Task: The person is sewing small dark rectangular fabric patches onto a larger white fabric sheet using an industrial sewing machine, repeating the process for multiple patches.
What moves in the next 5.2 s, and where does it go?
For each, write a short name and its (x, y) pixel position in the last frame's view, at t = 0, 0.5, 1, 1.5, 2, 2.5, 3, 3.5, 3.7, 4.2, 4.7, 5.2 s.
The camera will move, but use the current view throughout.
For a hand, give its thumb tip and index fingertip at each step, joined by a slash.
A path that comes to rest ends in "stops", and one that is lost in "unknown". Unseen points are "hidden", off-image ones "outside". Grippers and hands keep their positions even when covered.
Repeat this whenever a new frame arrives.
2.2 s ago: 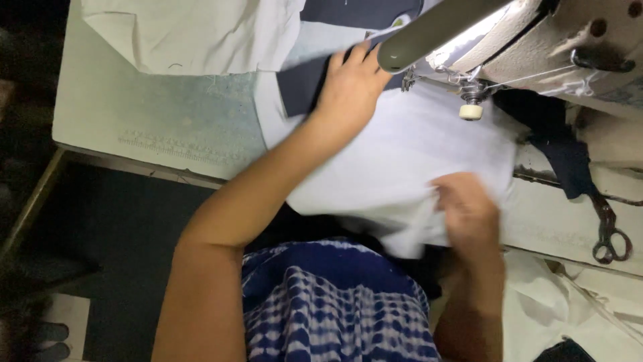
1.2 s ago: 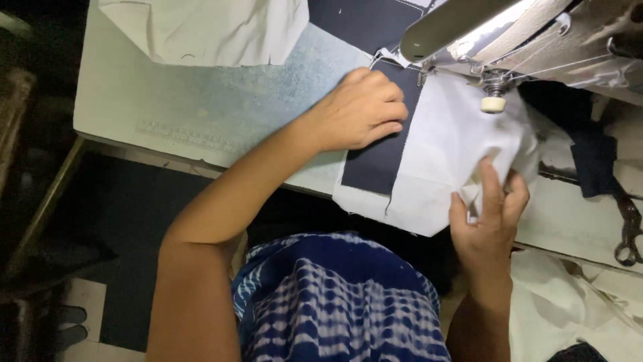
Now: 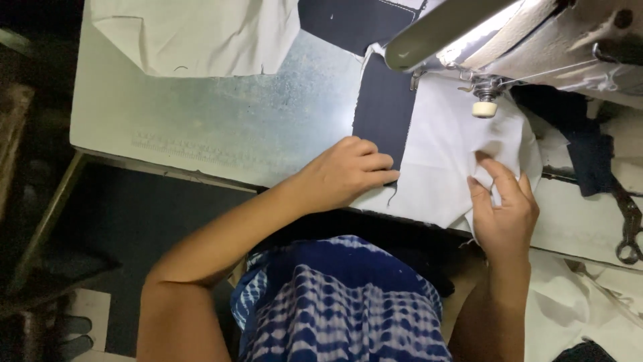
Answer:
white fabric piece with dark patch: (437, 146) (435, 99) (434, 89) (433, 89) (433, 90) (376, 27) (374, 14) outside outside outside outside outside
metal scissors: (628, 213) (628, 213) (628, 213) (628, 213) (628, 213) (628, 213) (628, 213) (628, 213) (613, 224) (605, 247) (531, 242) (392, 123)
left hand: (375, 173)/(394, 177) (387, 115)/(409, 106) (407, 54)/(410, 46) (417, 49)/(429, 11) (411, 48)/(418, 5) (388, 89)/(357, 66) (386, 90)/(412, 84) (386, 52)/(403, 36) (430, 36)/outside (392, 12)/(394, 17) (389, 0)/(394, 5) outside/(377, 1)
right hand: (476, 182)/(484, 161) (509, 115)/(508, 93) (498, 98)/(536, 66) (492, 99)/(541, 69) (505, 92)/(545, 65) (525, 97)/(537, 84) (518, 93)/(524, 75) (615, 234)/(618, 214) (624, 257)/(623, 236) (598, 270)/(600, 266) (531, 295)/(516, 269) (413, 141)/(387, 159)

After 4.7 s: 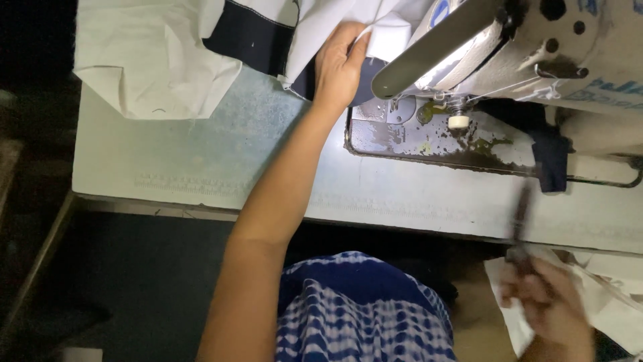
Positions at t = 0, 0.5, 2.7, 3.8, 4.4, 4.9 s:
metal scissors: (520, 231) (380, 137) (515, 177) stops
white fabric sheet: hidden hidden (233, 111) (286, 197) (320, 170) (325, 163)
left hand: (366, 34)/(370, 37) (340, 32)/(355, 35) (301, 170)/(310, 145) (360, 174)/(374, 152) (373, 149)/(384, 128) (375, 143)/(386, 127)
right hand: (529, 281)/(512, 260) (402, 151)/(380, 169) (559, 227)/(566, 219) (381, 189)/(377, 172) (461, 135)/(454, 127) (576, 171)/(586, 157)

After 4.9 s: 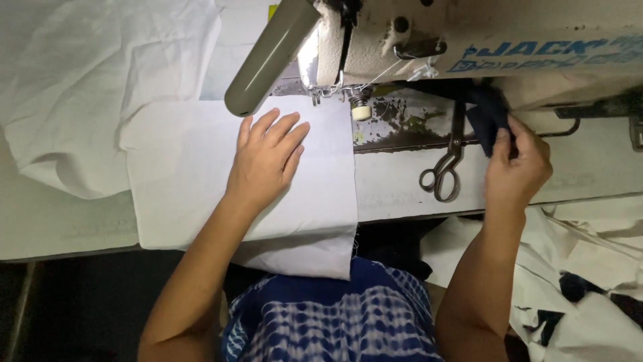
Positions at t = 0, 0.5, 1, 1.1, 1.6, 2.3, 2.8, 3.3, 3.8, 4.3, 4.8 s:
white fabric sheet: (246, 181) (227, 216) (227, 216) (227, 216) (227, 216) (227, 216) (227, 216) (227, 216) (227, 216) (227, 206) (235, 183)
dark rectangular fabric patch: (489, 119) (374, 166) (293, 176) (294, 176) (294, 175) (287, 151) (272, 157) (252, 143) (250, 139) (251, 133) (244, 102)
left hand: (298, 148)/(305, 130) (323, 179)/(318, 159) (223, 184)/(231, 185) (224, 183)/(232, 182) (232, 182)/(235, 181) (210, 165)/(209, 162) (212, 172)/(212, 169) (187, 157)/(182, 158) (268, 163)/(280, 165) (276, 145)/(308, 132) (275, 121)/(305, 116)
right hand: (506, 135)/(512, 118) (398, 166)/(397, 154) (386, 164)/(373, 154) (381, 158)/(368, 147) (351, 154)/(350, 148) (360, 151)/(356, 132) (341, 164)/(322, 160) (325, 161)/(307, 152) (336, 160)/(310, 151) (343, 125)/(315, 122) (352, 134)/(329, 130)

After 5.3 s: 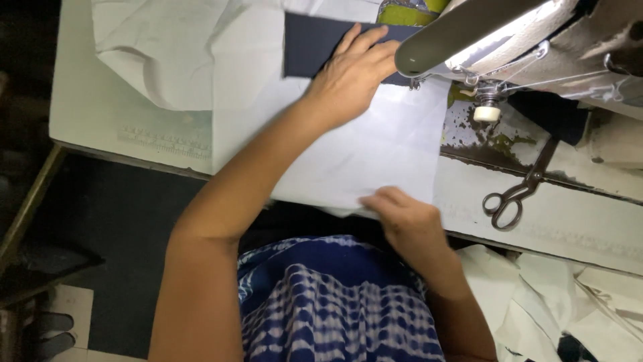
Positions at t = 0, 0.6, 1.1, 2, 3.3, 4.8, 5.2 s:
white fabric sheet: (337, 126) (453, 161) (432, 152) (422, 104) (374, 22) outside outside
dark rectangular fabric patch: (342, 48) (383, 148) (388, 97) (405, 35) (351, 76) (355, 28) (355, 28)
white fabric sheet: (161, 50) (161, 50) (161, 50) (161, 50) (161, 50) (240, 292) (303, 203)
left hand: (362, 72)/(409, 58) (399, 137)/(402, 123) (377, 152)/(399, 137) (390, 3)/outside (368, 105)/(399, 121) (294, 245)/(350, 262) (185, 107)/(196, 114)
right hand: (375, 208)/(366, 196) (463, 206)/(502, 171) (471, 184)/(458, 164) (484, 101)/(518, 79) (439, 126)/(415, 123) (342, 269)/(331, 228) (428, 187)/(442, 167)

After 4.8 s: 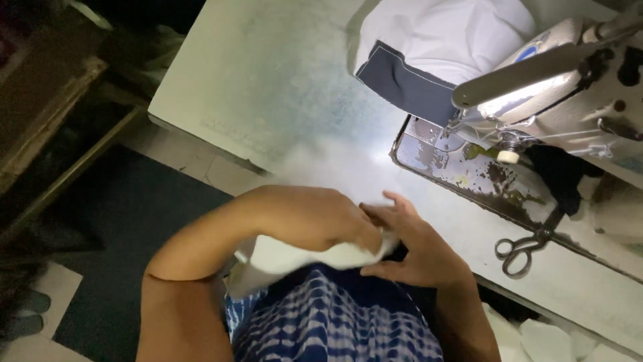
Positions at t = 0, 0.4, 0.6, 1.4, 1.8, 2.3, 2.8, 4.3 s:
white fabric sheet: (316, 221) (355, 187) (361, 175) (387, 179) (380, 160) (408, 183) (393, 185) (393, 185)
dark rectangular fabric patch: (558, 176) (558, 176) (558, 176) (558, 176) (558, 176) (565, 185) outside (424, 189)
left hand: (336, 225)/(380, 249) (277, 103)/(282, 111) (378, 180)/(386, 182) (393, 155)/(383, 145) (390, 131)/(398, 98) (395, 170)/(418, 153) (398, 160)/(417, 158) (394, 147)/(401, 120)
right hand: (367, 263)/(366, 222) (448, 215)/(462, 201) (445, 168)/(455, 157) (539, 266)/(539, 247) (549, 262)/(553, 248) (577, 213)/(591, 215) outside (495, 210)/(490, 200)

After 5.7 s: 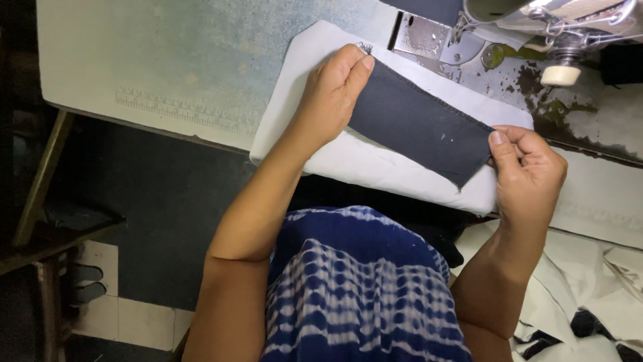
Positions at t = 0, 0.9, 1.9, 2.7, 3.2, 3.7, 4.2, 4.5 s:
dark rectangular fabric patch: (420, 121) outside (619, 156) (628, 145) stops
dark rectangular fabric patch: (623, 65) (623, 65) (423, 85) (429, 84) (403, 106) (412, 100) (413, 97) (404, 102)
left hand: (368, 60)/(352, 84) (385, 64)/(383, 34) (390, 106)/(399, 74) (373, 89)/(384, 76) (362, 90)/(350, 82) (345, 74)/(341, 33) (338, 79)/(338, 24) (330, 98)/(306, 37)
right hand: (496, 135)/(494, 131) (625, 89)/outside (548, 142)/(536, 127) (348, 156)/(398, 85) (442, 138)/(450, 123) (476, 129)/(492, 95) (472, 135)/(497, 94) (468, 131)/(489, 94)

